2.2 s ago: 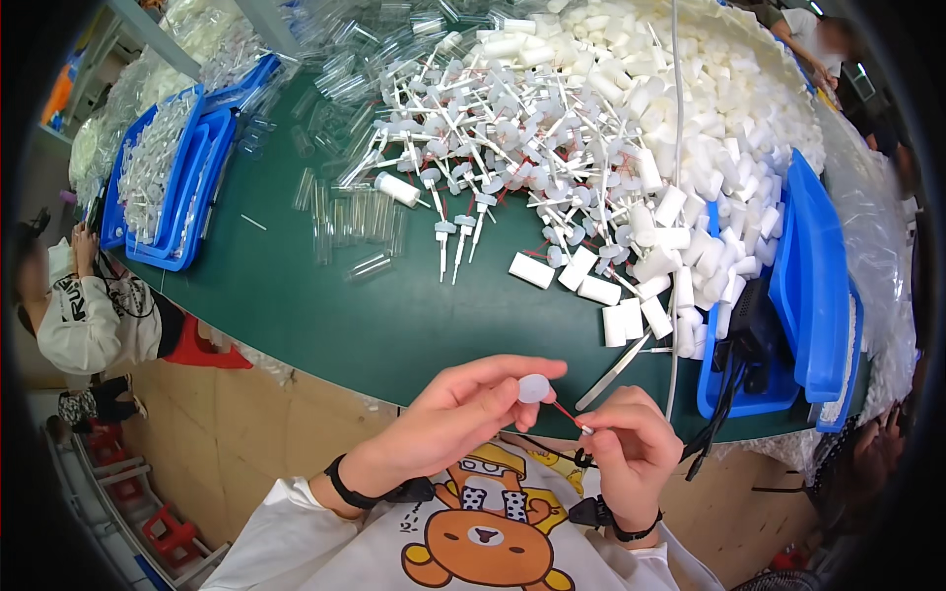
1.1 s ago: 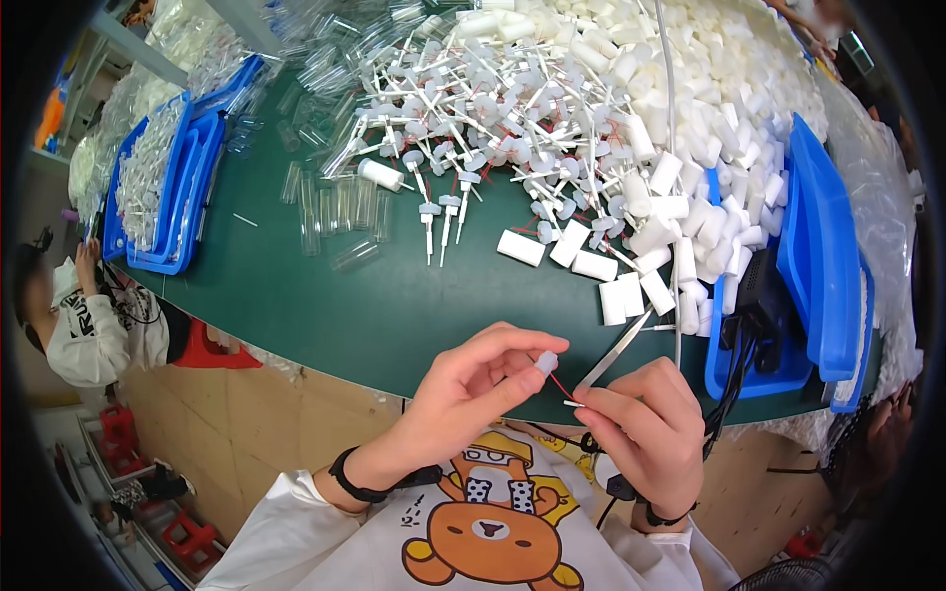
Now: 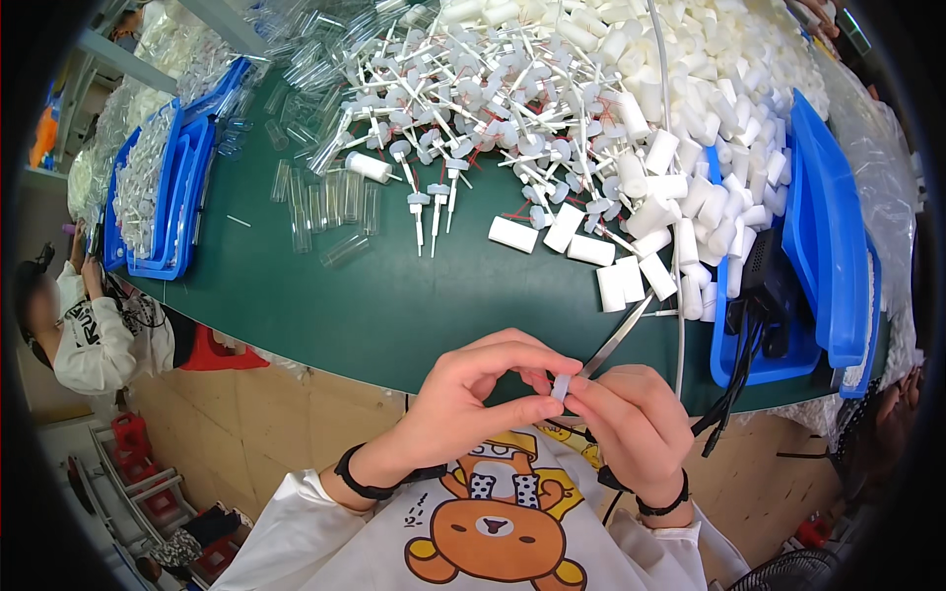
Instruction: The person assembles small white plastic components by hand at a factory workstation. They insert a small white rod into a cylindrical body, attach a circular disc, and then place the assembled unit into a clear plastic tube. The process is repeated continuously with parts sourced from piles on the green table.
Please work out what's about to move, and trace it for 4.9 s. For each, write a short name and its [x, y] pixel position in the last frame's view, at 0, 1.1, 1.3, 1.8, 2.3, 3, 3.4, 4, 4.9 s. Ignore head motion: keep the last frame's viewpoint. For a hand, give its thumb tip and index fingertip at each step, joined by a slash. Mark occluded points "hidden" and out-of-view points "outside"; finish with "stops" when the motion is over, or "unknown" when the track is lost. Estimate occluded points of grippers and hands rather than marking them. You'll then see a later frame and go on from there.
grey disc with white rod and red wires: [562, 387] [555, 409] [553, 400] [547, 347] [533, 349] [509, 354] [513, 363] [551, 360] [603, 363]
white plastic body: [513, 235] [513, 235] [513, 235] [513, 235] [513, 235] [513, 235] [513, 235] [513, 235] [513, 299]
left hand: [550, 411]/[570, 368] [540, 423]/[559, 389] [539, 413]/[556, 381] [520, 355]/[536, 320] [511, 353]/[518, 327] [502, 353]/[500, 326] [508, 366]/[506, 339] [354, 268]/[342, 251] [512, 324]/[508, 283]
right hand: [574, 400]/[585, 377] [571, 413]/[568, 400] [566, 406]/[565, 391] [562, 372]/[537, 357] [552, 389]/[530, 364] [512, 422]/[498, 360] [514, 413]/[499, 361] [547, 379]/[554, 340] [622, 367]/[612, 325]

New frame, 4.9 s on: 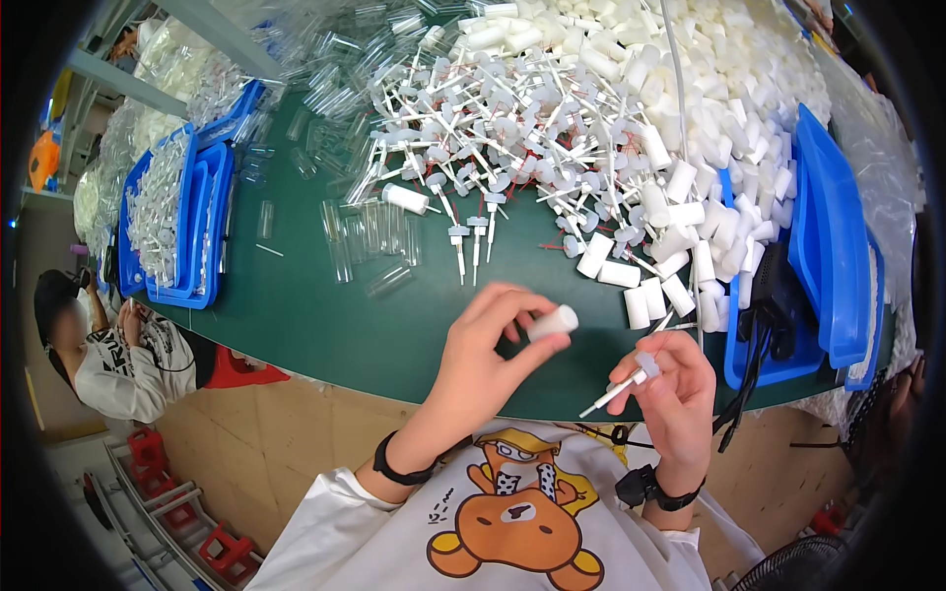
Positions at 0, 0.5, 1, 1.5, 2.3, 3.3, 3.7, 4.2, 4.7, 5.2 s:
grey disc with white rod and red wires: [634, 378] [590, 405] [588, 394] [583, 372] [583, 379] [615, 375] [585, 416] [604, 426] [603, 444] [618, 439]
white plastic body: [553, 324] [563, 376] [566, 379] [572, 382] [576, 389] [581, 384] [540, 410] [562, 421] [563, 435] [581, 436]
clear plastic tube: [389, 281] [389, 281] [389, 281] [389, 281] [389, 281] [381, 286] [477, 405] [506, 418] [510, 434] [523, 440]
left hand: [550, 344]/[546, 308] [559, 384]/[571, 362] [559, 376]/[575, 362] [569, 381]/[583, 363] [572, 389]/[567, 375] [398, 300]/[375, 276] [503, 422]/[492, 386] [525, 433]/[512, 397] [531, 450]/[526, 417] [541, 461]/[531, 430]
right hand: [651, 382]/[641, 345] [583, 412]/[594, 382] [590, 402]/[595, 374] [591, 384]/[594, 358] [596, 387]/[587, 358] [581, 394]/[584, 365] [532, 426]/[543, 390] [556, 431]/[568, 401] [554, 455]/[561, 426] [574, 453]/[581, 424]

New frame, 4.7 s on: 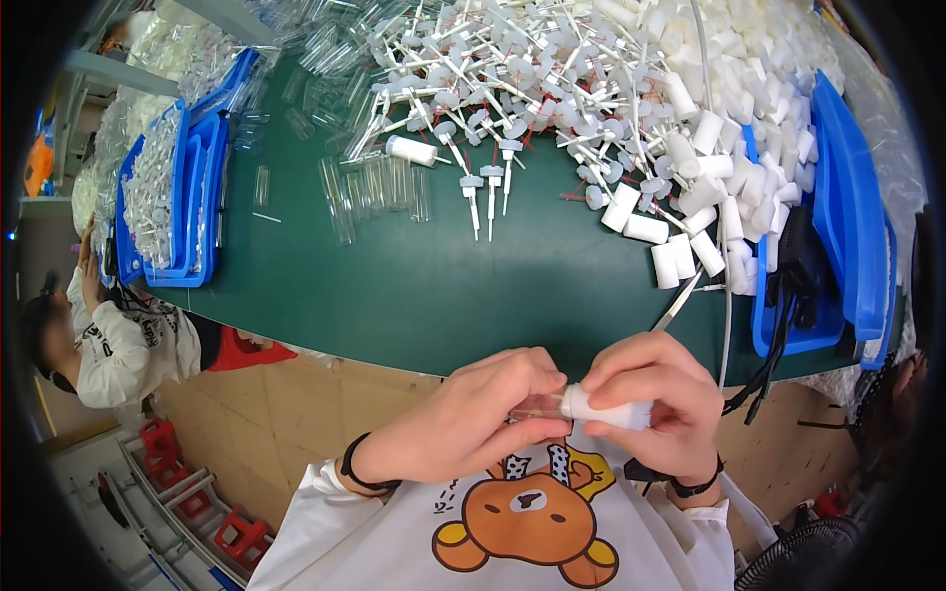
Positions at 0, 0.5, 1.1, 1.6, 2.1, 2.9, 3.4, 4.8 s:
grey disc with white rod and red wires: [640, 415] [655, 410] [648, 429] [634, 416] [635, 408] [623, 394] [568, 402] hidden
white plastic body: [599, 406] [617, 407] [607, 431] [590, 418] [593, 412] [586, 394] [556, 418] [533, 398]
clear plastic tube: [537, 406] [551, 413] [554, 435] [550, 427] [550, 427] hidden hidden hidden
left hand: [558, 424]/[552, 387] [570, 437]/[558, 401] [566, 464]/[571, 414] [576, 449]/[576, 404] [593, 439]/[598, 396] [600, 406]/[600, 368] [560, 405]/[572, 424] [544, 402]/[548, 408]
right hand: [585, 429]/[594, 395] [606, 426]/[614, 393] [586, 452]/[599, 418] [602, 425]/[619, 406] [598, 423]/[609, 390] [636, 401]/[591, 359] [576, 408]/[533, 374] [509, 410]/[512, 390]

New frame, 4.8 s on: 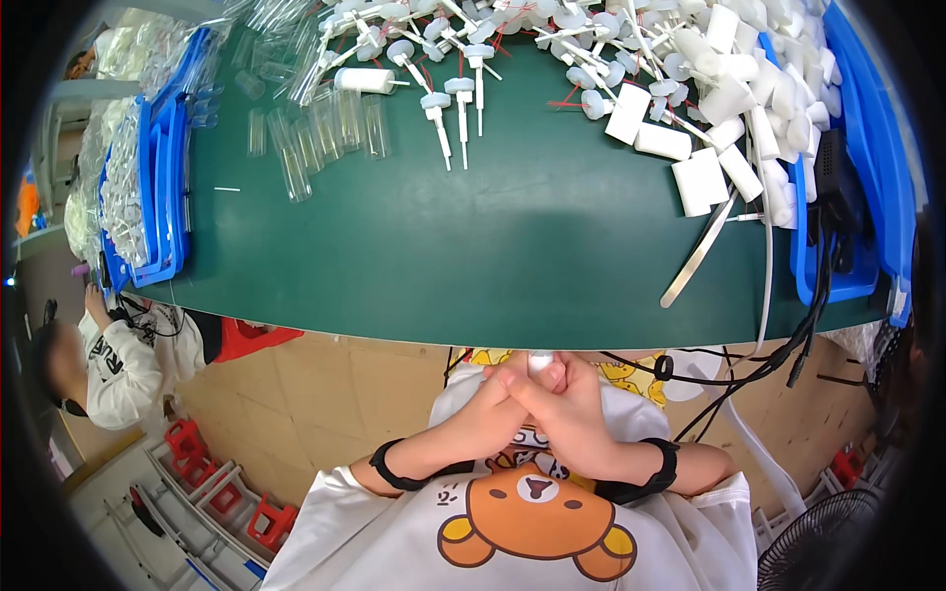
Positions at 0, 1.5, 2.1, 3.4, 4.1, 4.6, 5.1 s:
white plastic body: [690, 188] [690, 188] [690, 188] [690, 188] [690, 188] [561, 265] [438, 268]
left hand: [553, 367]/[560, 372] [553, 356]/[566, 361] [550, 360]/[558, 363] [427, 329]/[439, 334] [478, 380]/[480, 360] [541, 263]/[549, 216] [412, 256]/[435, 225]
right hand: [511, 379]/[514, 353] [524, 387]/[523, 367] [515, 377]/[514, 369] [499, 424]/[485, 400] [653, 295]/[661, 255] [559, 300]/[583, 266] [481, 71]/[503, 53]

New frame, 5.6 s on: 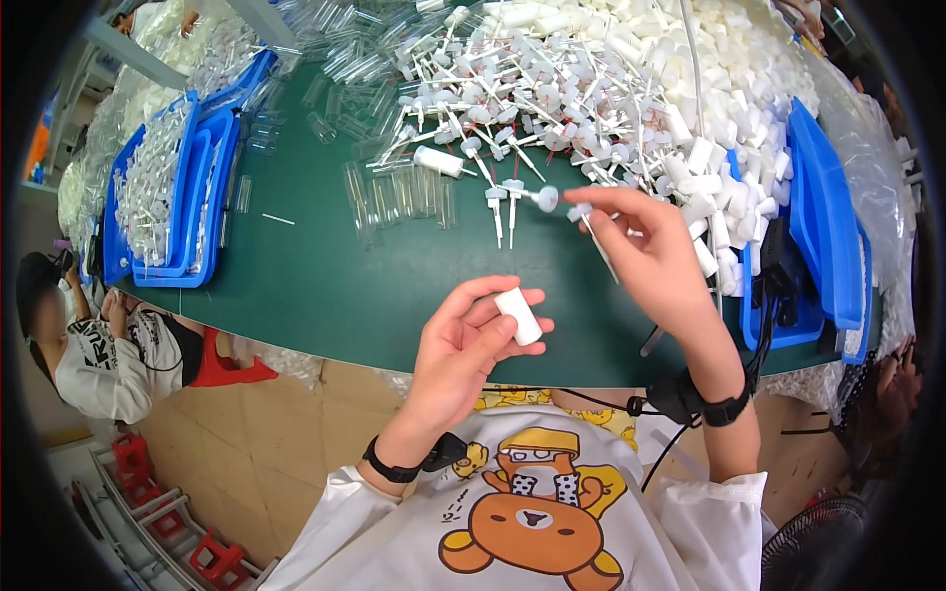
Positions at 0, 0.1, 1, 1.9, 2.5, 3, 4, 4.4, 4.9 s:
white plastic body: [517, 316] [525, 314] [575, 317] [591, 324] [607, 342] [644, 340] [619, 354] [621, 355] [631, 343]
grey disc with white rod and red wires: [584, 219] [601, 220] [585, 297] [601, 299] [623, 324] [665, 317] [657, 348] [653, 349] [668, 340]
grey disc with white rod and red wires: [542, 198] [546, 199] [564, 207] stops
clear plastic tube: hidden hidden hidden hidden hidden hidden [378, 202] [364, 220] [501, 339]
left hand: [509, 318]/[514, 278] [518, 317]/[524, 276] [569, 318]/[578, 263] [595, 324]/[583, 309] [594, 343]/[600, 334] [442, 237]/[424, 231] [385, 216]/[374, 187] [385, 224]/[362, 200] [506, 355]/[512, 306]
right hand: [596, 221]/[580, 191] [607, 226]/[592, 205] [594, 317]/[597, 289] [615, 305]/[613, 291] [607, 354]/[609, 311] [636, 354]/[641, 304] [611, 378]/[619, 334] [607, 377]/[614, 339] [611, 358]/[640, 321]

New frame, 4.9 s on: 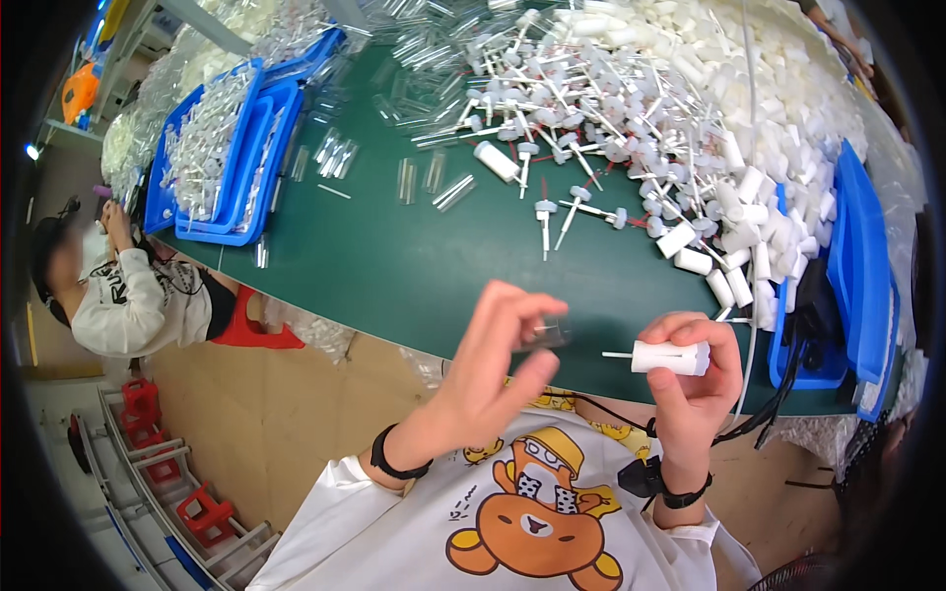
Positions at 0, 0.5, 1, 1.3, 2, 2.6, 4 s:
white plastic body: [662, 358] [638, 380] [633, 382] [635, 386] [627, 396] [574, 414] [571, 410]
grey disc with white rod and red wires: [699, 358] [672, 384] [666, 386] [672, 387] [651, 386] hidden hidden
clear plastic tube: [541, 335] [589, 378] [589, 379] [594, 388] hidden hidden hidden
left hand: [544, 351]/[556, 305] [602, 399]/[608, 359] [607, 404]/[614, 369] [612, 409]/[620, 374] [629, 409]/[648, 385] [579, 422]/[582, 436] [578, 418]/[579, 414]
right hand: [642, 369]/[675, 336] [619, 392]/[642, 364] [610, 399]/[634, 364] [632, 400]/[640, 376] [667, 388]/[627, 360] [555, 432]/[554, 411] [550, 418]/[552, 408]

